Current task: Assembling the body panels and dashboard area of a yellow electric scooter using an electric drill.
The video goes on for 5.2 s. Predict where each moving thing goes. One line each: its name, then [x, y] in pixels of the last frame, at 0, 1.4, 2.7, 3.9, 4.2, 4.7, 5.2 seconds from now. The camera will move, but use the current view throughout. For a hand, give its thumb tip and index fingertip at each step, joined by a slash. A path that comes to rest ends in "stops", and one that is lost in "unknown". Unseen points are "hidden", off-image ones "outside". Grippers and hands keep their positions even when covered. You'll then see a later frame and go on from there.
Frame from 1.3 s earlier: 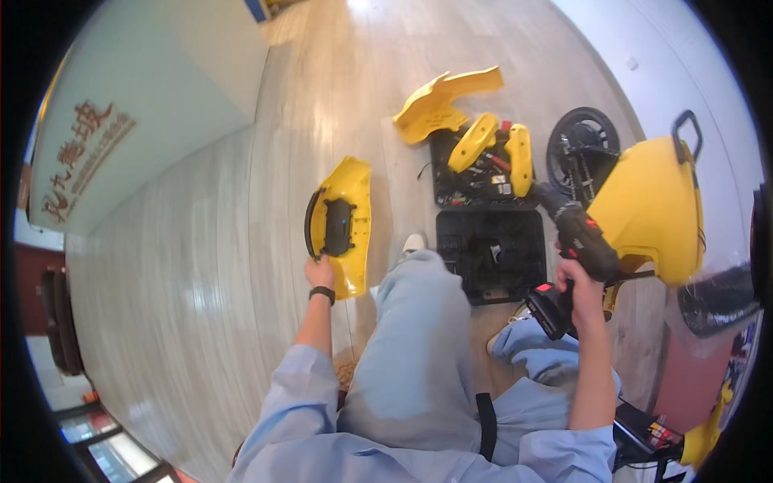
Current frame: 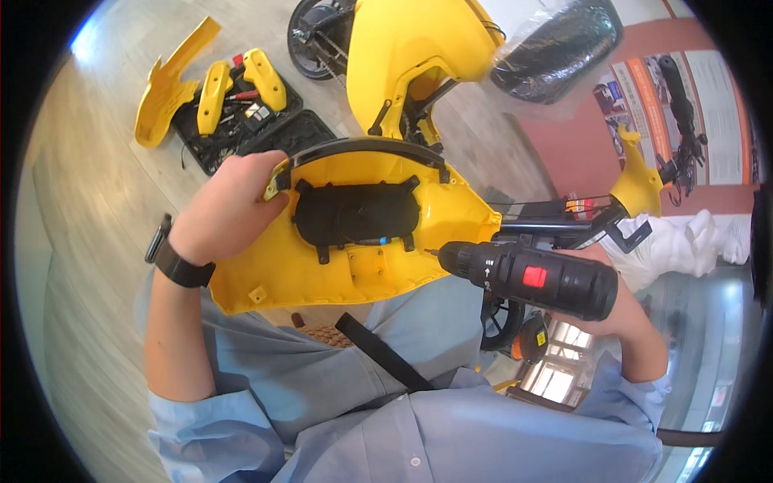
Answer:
black cordless drill: [540, 278] [497, 289] [513, 281] [502, 227] [507, 220] [500, 214] [499, 206]
yellow dashboard panel with black trim: [360, 235] [336, 256] [344, 249] [342, 244] [340, 246] stops
black dashboard display unit: [356, 214] [341, 232] [346, 228] [346, 224] [345, 225] stops
right hand: [552, 309]/[549, 264] [511, 300]/[518, 268] [521, 307]/[517, 271] [511, 255]/[506, 225] [525, 243]/[510, 212] [517, 244]/[503, 216] [517, 243]/[507, 212]

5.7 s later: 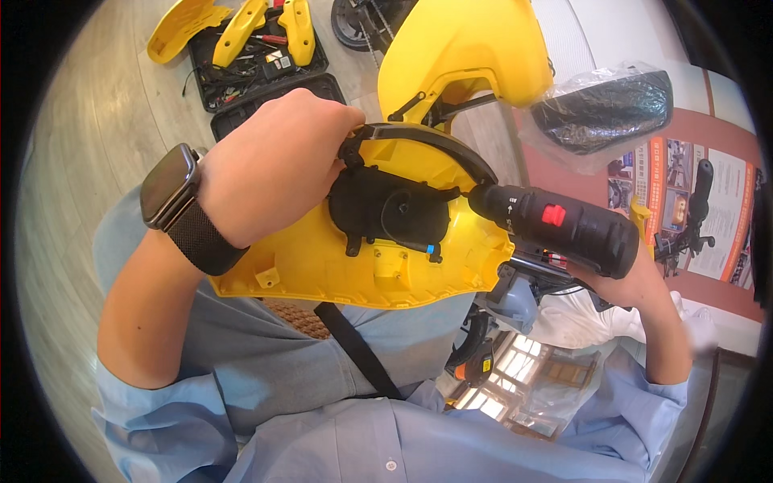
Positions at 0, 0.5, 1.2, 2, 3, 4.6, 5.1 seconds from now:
black cordless drill: [559, 225] [563, 225] [566, 223] [577, 233] [520, 304] [527, 385] [526, 379]
yellow dashboard panel with black trim: [379, 231] [378, 230] [378, 228] [373, 233] [378, 234] [367, 336] [369, 356]
black dashboard display unit: [390, 209] [390, 209] [389, 206] [389, 206] [390, 203] [296, 277] [313, 287]
left hand: [330, 160]/[346, 123] [327, 162]/[342, 124] [328, 158]/[341, 122] [322, 161]/[334, 130] [334, 161]/[351, 119] [228, 375]/[191, 340] [359, 433]/[367, 435]
right hand: [569, 273]/[570, 230] [571, 277]/[571, 234] [574, 276]/[574, 236] [583, 301]/[584, 253] [520, 346]/[514, 313] [535, 397]/[533, 362] [535, 398]/[530, 361]

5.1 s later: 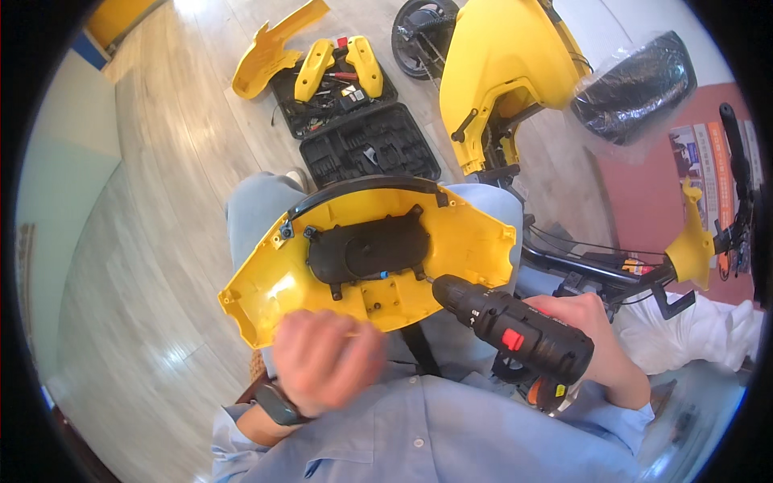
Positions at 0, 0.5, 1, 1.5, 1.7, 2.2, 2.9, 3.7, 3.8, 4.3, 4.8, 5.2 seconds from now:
black cordless drill: [519, 332] [491, 333] [532, 311] [546, 308] [548, 299] [451, 379] [388, 378] [371, 379] [370, 380] [384, 381] [401, 385] [474, 368]
yellow dashboard panel with black trim: [370, 262] [355, 266] [355, 267] [379, 259] [384, 261] [352, 274] [319, 290] [320, 292] [320, 293] [321, 292] [325, 291] [342, 281]
left hand: [358, 331]/[354, 314] [379, 325]/[381, 305] [404, 305]/[403, 299] [412, 298]/[409, 298] [407, 318]/[403, 307] [328, 348]/[331, 330] [319, 353]/[319, 341] [318, 353]/[316, 338] [318, 354]/[316, 338] [318, 354]/[317, 339] [318, 335]/[309, 330] [337, 326]/[333, 312]
right hand: [529, 356]/[524, 314] [511, 366]/[516, 318] [526, 340]/[526, 308] [537, 339]/[543, 312] [541, 330]/[547, 302] [472, 387]/[464, 348] [399, 396]/[397, 359] [382, 396]/[385, 360] [381, 400]/[386, 365] [394, 398]/[397, 365] [417, 404]/[412, 364] [472, 392]/[475, 355]

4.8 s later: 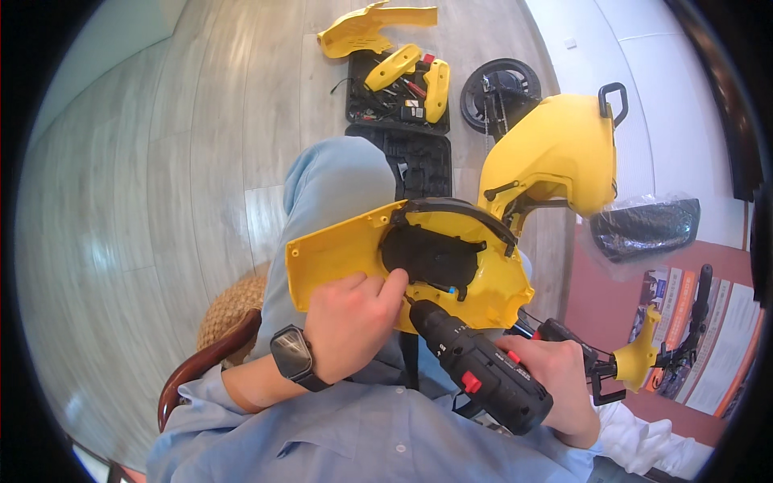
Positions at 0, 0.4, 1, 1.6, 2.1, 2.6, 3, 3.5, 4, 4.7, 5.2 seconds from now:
black cordless drill: [483, 369] [525, 367] [558, 354] [486, 278] [489, 253] [484, 255] [491, 259] [497, 262] [510, 281] [544, 371] [577, 317]
yellow dashboard panel with black trim: [415, 266] [425, 262] [435, 265] [402, 269] [415, 274] [415, 278] [417, 277] [414, 276] [413, 276] [431, 261] [447, 263]
left hand: [391, 306]/[389, 298] [419, 303]/[427, 288] [432, 294]/[435, 275] [404, 297]/[397, 270] [400, 300]/[392, 276] [395, 299]/[389, 280] [400, 299]/[391, 279] [403, 299]/[391, 279] [402, 286]/[402, 270] [453, 324]/[459, 314] [465, 302]/[480, 288]
right hand: [495, 387]/[501, 351] [522, 386]/[524, 358] [550, 360]/[553, 342] [499, 311]/[501, 278] [511, 293]/[504, 253] [501, 289]/[501, 258] [513, 296]/[502, 258] [512, 297]/[507, 266] [528, 322]/[525, 285] [543, 391]/[541, 366] [568, 339]/[574, 316]

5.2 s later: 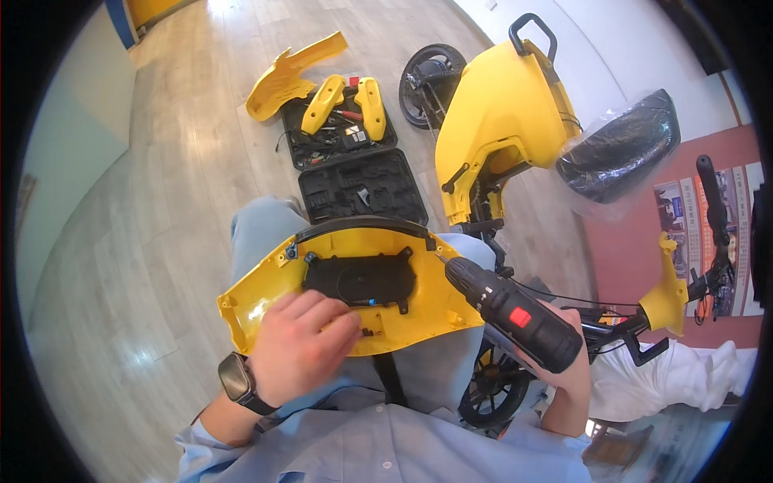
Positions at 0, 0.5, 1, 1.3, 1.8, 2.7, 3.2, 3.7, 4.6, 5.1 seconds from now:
black cordless drill: [519, 316] [496, 331] [503, 335] [507, 334] [507, 341] [523, 341] [529, 292] [523, 379] [437, 376] [394, 357]
yellow dashboard panel with black trim: [356, 290] [356, 290] [356, 290] [356, 290] [356, 290] [356, 290] [356, 290] [356, 290] [374, 313] [365, 322]
black dashboard display unit: [360, 279] [369, 280] [373, 285] [374, 296] [182, 167] [294, 142] [332, 161] [336, 159] [334, 177] [334, 177]
left hand: [349, 336]/[353, 320] [345, 311]/[349, 270] [365, 316]/[368, 265] [366, 330]/[375, 274] [89, 167]/[196, 138] [298, 125]/[298, 127] [343, 161]/[332, 138] [348, 158]/[335, 147] [321, 292]/[303, 270] [307, 298]/[286, 287]
right hand: [512, 345]/[516, 316] [495, 358]/[497, 330] [503, 360]/[507, 334] [503, 361]/[509, 333] [500, 377]/[512, 348] [510, 361]/[514, 339] [488, 269]/[504, 251] [509, 383]/[518, 371] [455, 395]/[457, 350] [396, 378]/[403, 340]

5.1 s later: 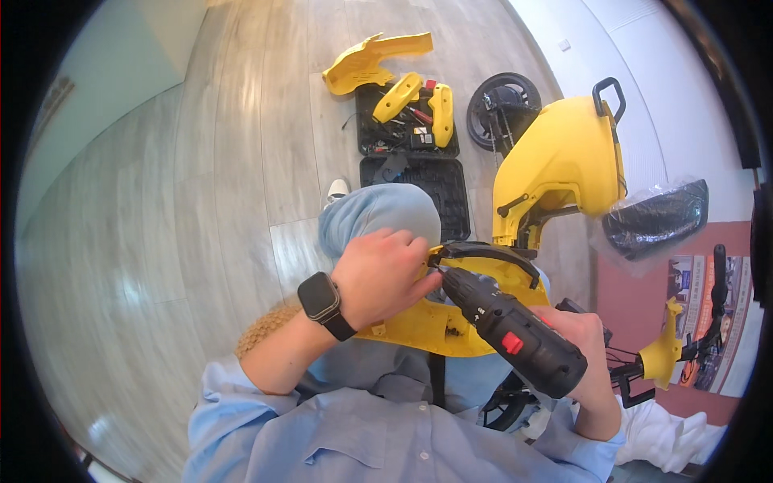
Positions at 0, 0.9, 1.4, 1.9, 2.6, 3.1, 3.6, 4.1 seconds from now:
black cordless drill: [519, 336] [494, 338] [506, 340] [507, 338] [548, 365] [574, 366] [588, 362] [561, 381]
yellow dashboard panel with black trim: [444, 309] [439, 318] [443, 318] [442, 312] [458, 301] [480, 299] [497, 291] [522, 291]
left hand: [429, 276]/[410, 262] [400, 272]/[399, 269] [404, 271]/[402, 267] [422, 273]/[422, 259] [427, 262]/[431, 254] [452, 276]/[464, 265] [478, 297]/[489, 281] [532, 243]/[538, 215]
right hand: [521, 353]/[528, 323] [501, 360]/[527, 322] [520, 351]/[536, 326] [522, 354]/[533, 320] [553, 373]/[565, 344] [568, 368]/[575, 352] [584, 364]/[591, 351] [549, 390]/[557, 385]

